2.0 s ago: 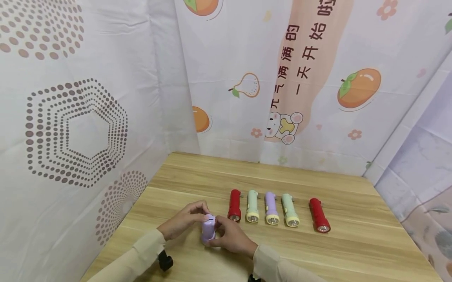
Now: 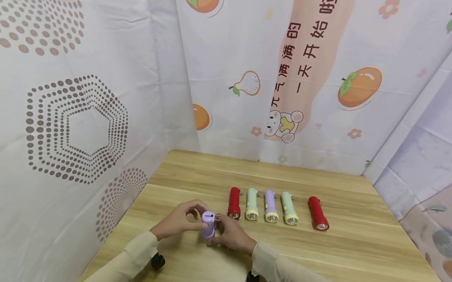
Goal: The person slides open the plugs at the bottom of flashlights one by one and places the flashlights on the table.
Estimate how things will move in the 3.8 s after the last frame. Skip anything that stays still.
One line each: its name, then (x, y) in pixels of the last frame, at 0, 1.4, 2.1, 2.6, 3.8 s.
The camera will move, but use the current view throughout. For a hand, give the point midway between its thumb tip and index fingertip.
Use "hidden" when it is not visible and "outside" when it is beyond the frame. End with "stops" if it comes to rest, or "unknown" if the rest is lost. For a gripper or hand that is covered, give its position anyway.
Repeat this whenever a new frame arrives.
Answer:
purple flashlight: (208, 226) (207, 211) (211, 204) stops
left hand: (205, 222) (204, 195) (209, 190) (213, 188) (215, 190)
right hand: (205, 237) (206, 229) (209, 221) (212, 216) (212, 214)

